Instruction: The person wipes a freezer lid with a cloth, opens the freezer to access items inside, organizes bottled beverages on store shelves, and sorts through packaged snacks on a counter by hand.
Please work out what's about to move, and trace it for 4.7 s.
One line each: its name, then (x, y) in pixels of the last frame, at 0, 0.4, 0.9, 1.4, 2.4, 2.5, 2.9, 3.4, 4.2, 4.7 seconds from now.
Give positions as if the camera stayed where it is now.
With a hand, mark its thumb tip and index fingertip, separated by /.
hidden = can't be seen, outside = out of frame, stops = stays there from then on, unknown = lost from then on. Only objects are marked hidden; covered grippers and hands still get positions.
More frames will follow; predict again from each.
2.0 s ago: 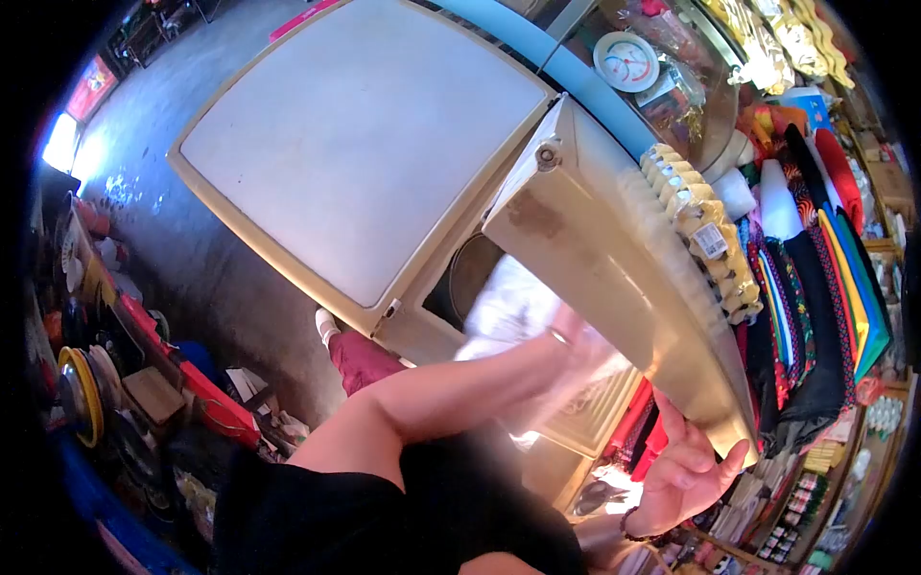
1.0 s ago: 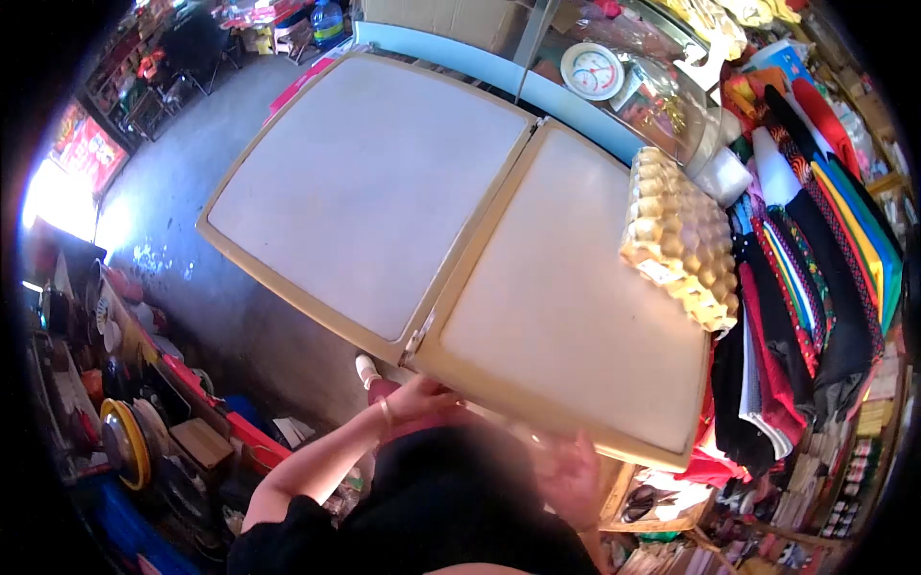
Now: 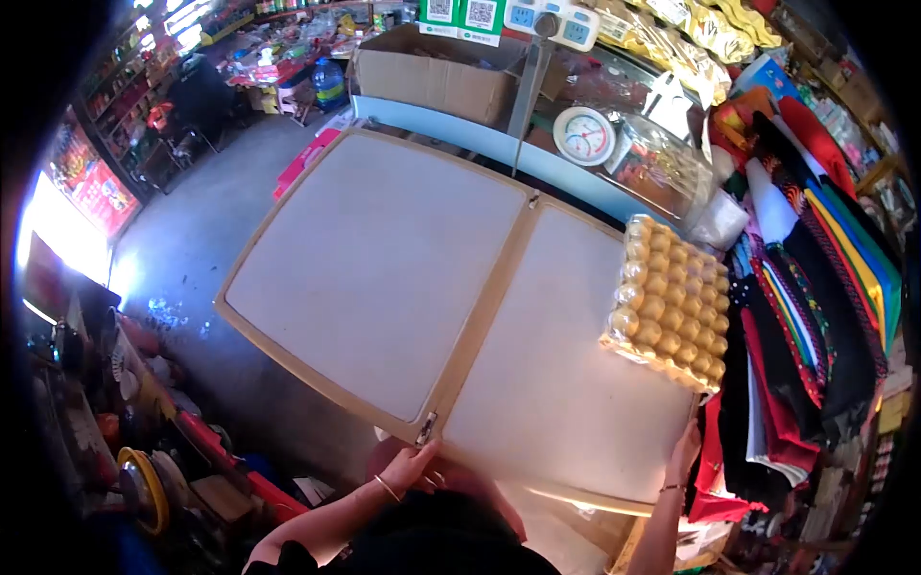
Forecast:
left hand: (432, 441)/(446, 464) (345, 443)/(345, 437) (194, 371)/(201, 370) (169, 367)/(169, 368) (206, 186)/(207, 188) (222, 173)/(225, 176) (255, 134)/(255, 138) (337, 61)/(338, 63) (407, 32)/(407, 35) (433, 2)/outside
right hand: (695, 421)/(689, 421) (614, 430)/(630, 413) (189, 320)/(181, 303) (181, 244)/(185, 237) (227, 134)/(234, 134) (242, 113)/(250, 113) (303, 66)/(311, 66) (384, 17)/(389, 18) (465, 48)/(468, 50) outside

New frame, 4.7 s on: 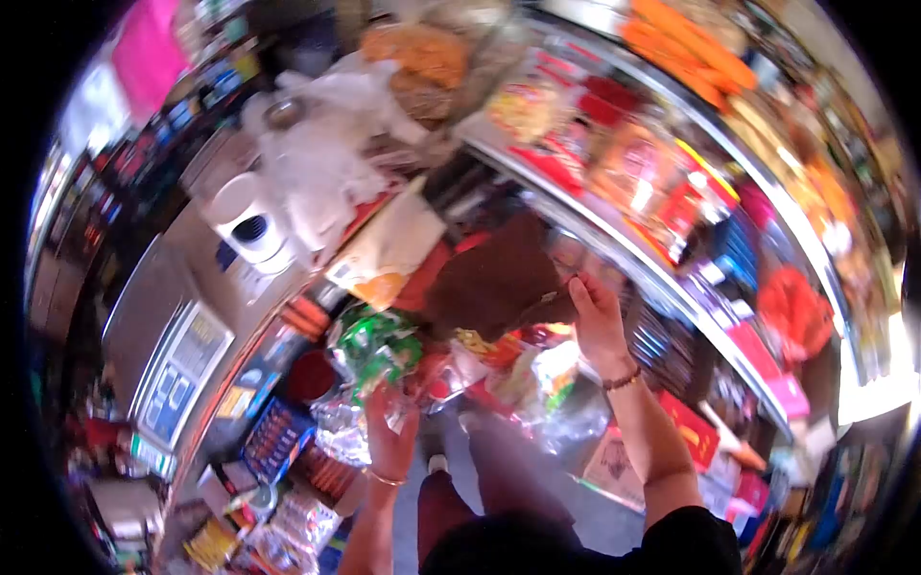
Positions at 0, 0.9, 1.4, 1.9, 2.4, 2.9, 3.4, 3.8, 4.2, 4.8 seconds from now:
brown wiping cloth: (497, 280) outside outside (837, 489) (828, 433) (824, 444) (824, 437) (831, 402) (813, 418) (832, 394)
left hand: (424, 421)/(390, 389) outside (799, 523)/(796, 520) (823, 454)/(824, 446) (823, 451)/(827, 443) (821, 450)/(824, 443) (820, 453)/(820, 451) (815, 454)/(817, 451) (817, 455)/(818, 454) (826, 461)/(825, 458)
right hand: (571, 283)/(559, 288) outside outside (827, 500)/(833, 492) (826, 432)/(828, 422) (822, 452)/(823, 442) (823, 444)/(824, 437) (830, 408)/(831, 404) (811, 429)/(813, 421) (830, 400)/(832, 392)

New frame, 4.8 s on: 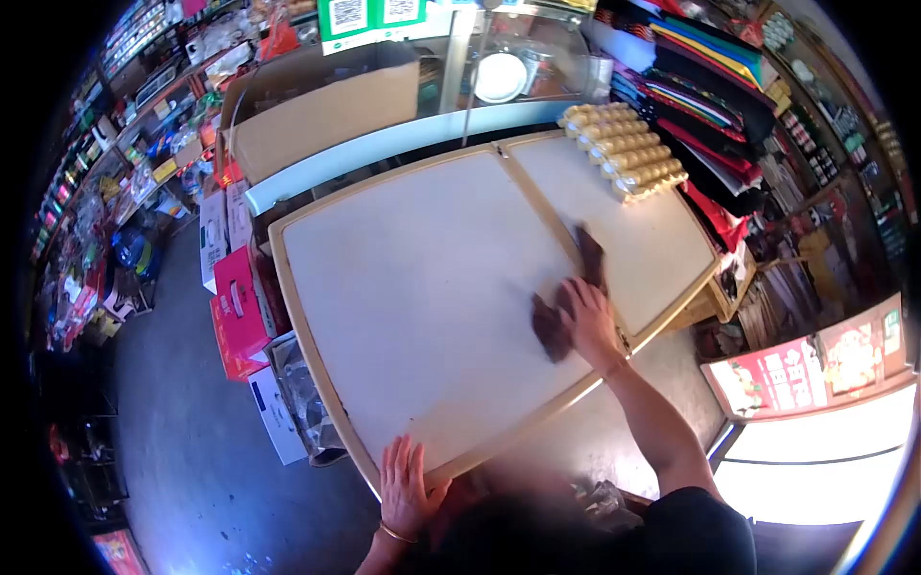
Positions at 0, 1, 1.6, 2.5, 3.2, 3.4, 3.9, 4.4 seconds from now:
beige-rimmed white freezer lid: (619, 230) (619, 230) (633, 222) (670, 193) (651, 183) (651, 181) (651, 193) (654, 188)
brown wiping cloth: (570, 295) (663, 340) (671, 330) (718, 299) (591, 226) (547, 206) (548, 207) (556, 229)
left hand: (447, 480)/(419, 444) (641, 343)/(646, 316) (652, 341)/(658, 319) (719, 275)/(731, 253) (721, 250)/(726, 224) stops
right hand: (561, 313)/(565, 282) (679, 323)/(668, 316) (685, 315)/(674, 312) (720, 258)/(691, 249) (574, 249)/(567, 228) (565, 249)/(558, 229) (548, 255)/(539, 237) (568, 266)/(556, 252)

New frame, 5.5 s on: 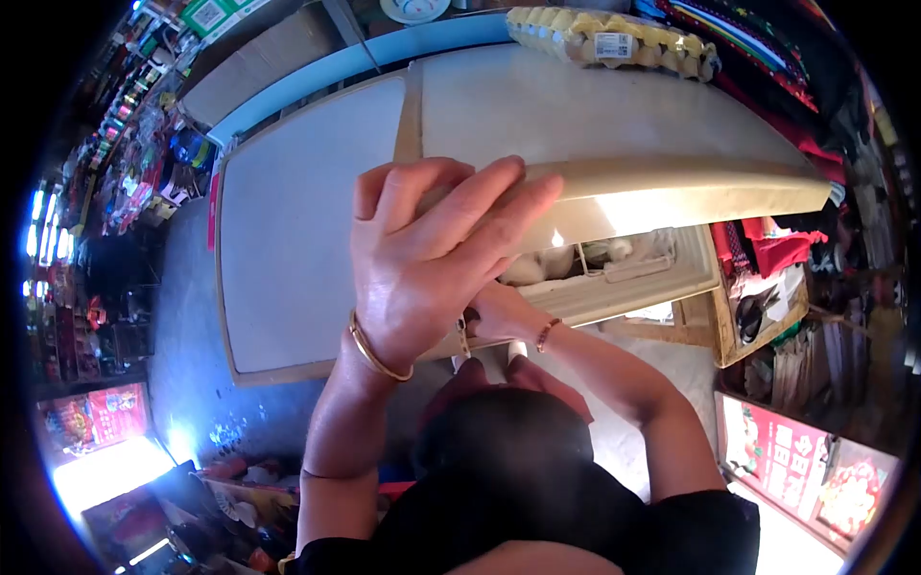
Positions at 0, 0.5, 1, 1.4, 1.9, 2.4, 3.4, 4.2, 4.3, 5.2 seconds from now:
beige-rimmed white freezer lid: (597, 129) (581, 129) (588, 131) (593, 137) (589, 165) (596, 156) (587, 134) (550, 165) (565, 169) (596, 131)
brown wiping cloth: (469, 313) (508, 310) (546, 307) (584, 288) (678, 269) (653, 276) (589, 292) hidden hidden (506, 335)
left hand: (493, 249)/(541, 183) (498, 245)/(535, 192) (500, 242)/(534, 193) (503, 258)/(533, 196) (512, 254)/(536, 190) (508, 239)/(521, 195) (504, 230)/(556, 184) (507, 226)/(512, 176) (512, 233)/(511, 183) (487, 249)/(542, 187)
right hand: (471, 317)/(459, 304) (496, 323)/(490, 310) (549, 316)/(546, 299) (587, 302)/(591, 281) (677, 280)/(679, 264) (688, 243)/(690, 218) (577, 307)/(582, 300) (500, 117)/(495, 117) (491, 105)/(489, 106) (497, 323)/(495, 317)

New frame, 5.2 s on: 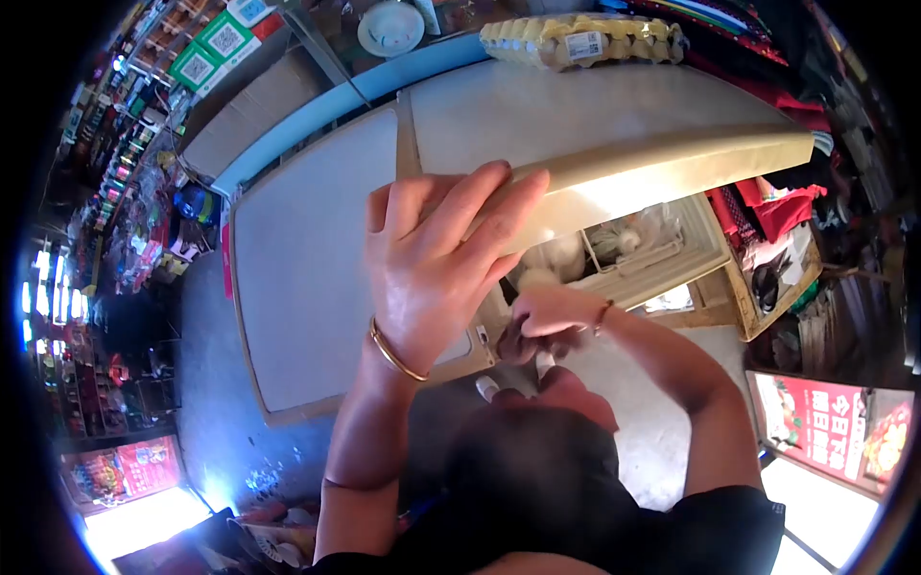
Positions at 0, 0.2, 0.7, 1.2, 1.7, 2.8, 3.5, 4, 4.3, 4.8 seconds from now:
beige-rimmed white freezer lid: (583, 129) (582, 132) (593, 155) (591, 193) (581, 198) (559, 179) stops
brown wiping cloth: (530, 341) (518, 303) (525, 324) (723, 272) (767, 263) (705, 166) (660, 225) (407, 191) (395, 111) (330, 154)
left hand: (496, 250)/(535, 180) (499, 254)/(534, 185) (509, 267)/(542, 206) (536, 328)/(557, 287) (546, 358)/(556, 326) (536, 355)/(550, 327) (243, 392)/(256, 390) (255, 395)/(265, 391) (258, 400)/(270, 405) (255, 393)/(259, 386)
right hand: (519, 330)/(517, 325) (496, 346)/(488, 325) (523, 361)/(519, 346) (754, 253)/(744, 245) (779, 243)/(772, 232) (704, 168)/(712, 156) (673, 227)/(676, 214) (387, 205)/(398, 175) (362, 115)/(377, 100) (314, 172)/(310, 150)

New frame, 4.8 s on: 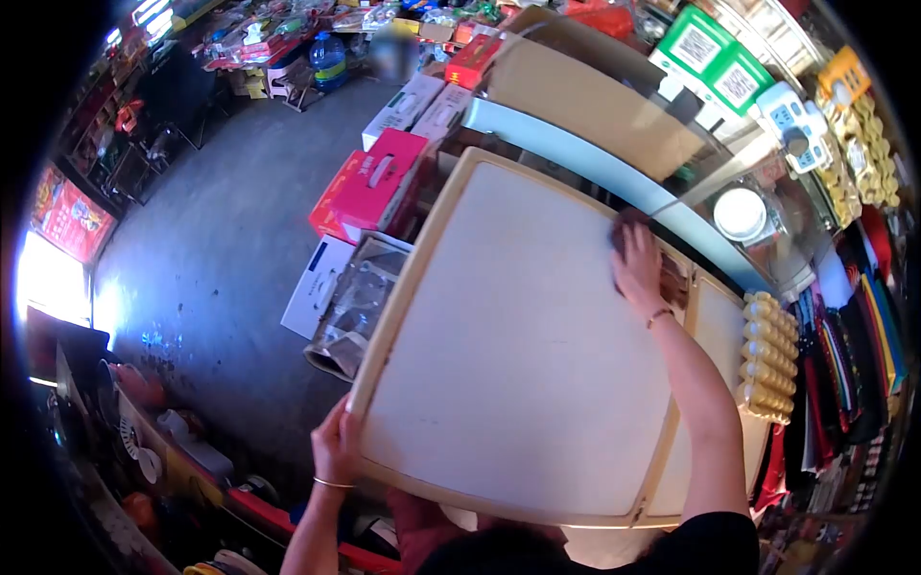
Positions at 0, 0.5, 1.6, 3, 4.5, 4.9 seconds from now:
brown wiping cloth: (643, 259) (396, 394) (709, 317) (708, 516) (651, 342) (450, 155)
left hand: (349, 414)/(349, 400) (328, 415)/(329, 385) (353, 417)/(350, 400) (335, 396)/(326, 373) (359, 429)/(344, 393) (362, 425)/(345, 386)
right hand: (610, 249)/(624, 225) (370, 440)/(368, 399) (696, 304)/(710, 300) (688, 515)/(705, 517) (653, 347)/(663, 328) (464, 163)/(464, 150)

